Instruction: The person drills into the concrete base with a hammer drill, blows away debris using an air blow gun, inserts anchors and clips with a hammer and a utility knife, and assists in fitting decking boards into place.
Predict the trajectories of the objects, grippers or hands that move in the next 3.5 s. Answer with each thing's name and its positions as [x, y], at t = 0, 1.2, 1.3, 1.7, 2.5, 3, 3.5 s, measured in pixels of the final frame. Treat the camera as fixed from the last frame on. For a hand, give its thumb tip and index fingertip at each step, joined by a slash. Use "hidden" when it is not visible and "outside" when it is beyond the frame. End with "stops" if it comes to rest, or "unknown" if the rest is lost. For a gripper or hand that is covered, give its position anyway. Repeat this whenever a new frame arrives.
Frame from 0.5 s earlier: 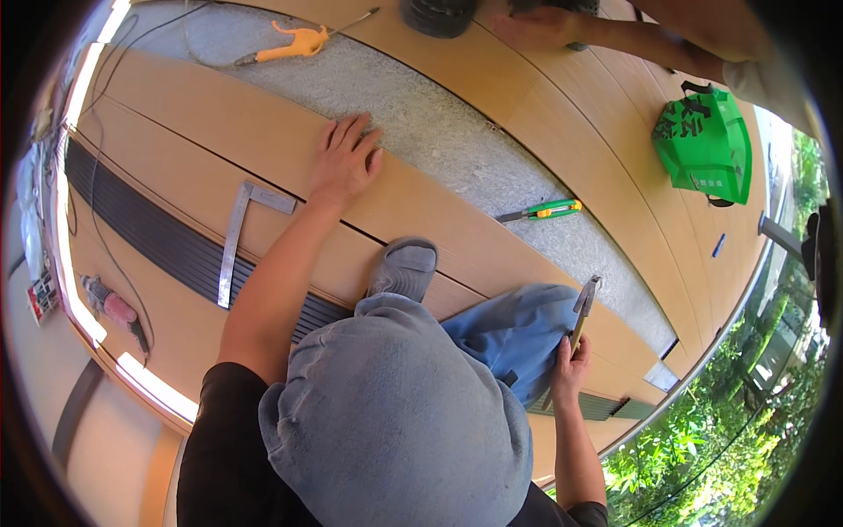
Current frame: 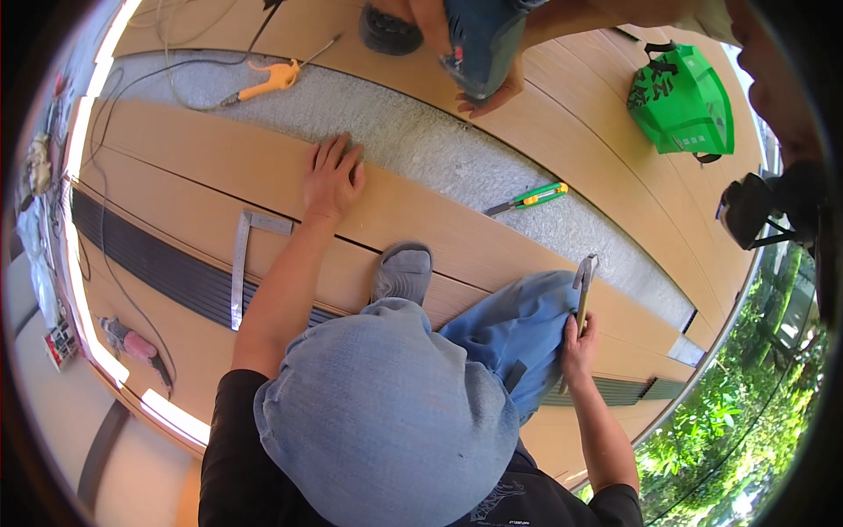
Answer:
claw hammer with wooden handle: [582, 306] [575, 298] [575, 298] [575, 295] [564, 291] [410, 264] [389, 201]
left hand: [360, 167]/[358, 148] [350, 162]/[353, 145] [350, 163]/[353, 145] [353, 165]/[356, 146] [357, 165]/[355, 146] [370, 294]/[365, 279] [365, 226]/[364, 220]
right hand: [571, 318]/[577, 314] [566, 315]/[573, 311] [566, 315]/[572, 311] [567, 315]/[574, 311] [564, 315]/[574, 309] [435, 263]/[422, 245] [377, 270]/[376, 229]

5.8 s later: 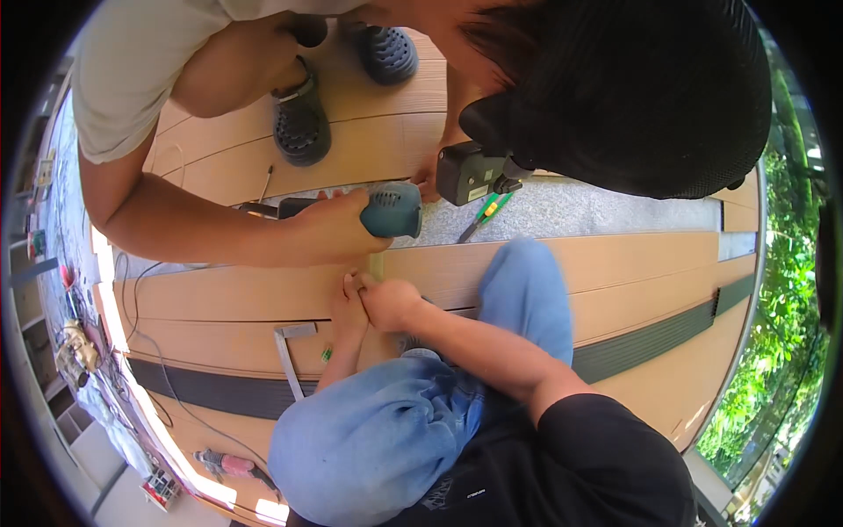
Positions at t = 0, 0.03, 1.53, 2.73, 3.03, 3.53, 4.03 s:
claw hammer with wooden handle: [377, 271] [375, 270] [390, 264] [412, 249] [409, 253] [389, 249] [390, 242]
left hand: [346, 277]/[357, 274] [347, 275]/[357, 273] [360, 286]/[367, 269] [370, 168]/[363, 149] [373, 166]/[363, 145] [376, 153]/[362, 132] [376, 153]/[369, 140]
right hand: [374, 309]/[370, 298] [374, 308]/[369, 296] [393, 277]/[399, 263] [429, 265]/[423, 254] [425, 264]/[422, 250] [401, 306]/[394, 277] [390, 303]/[394, 298]

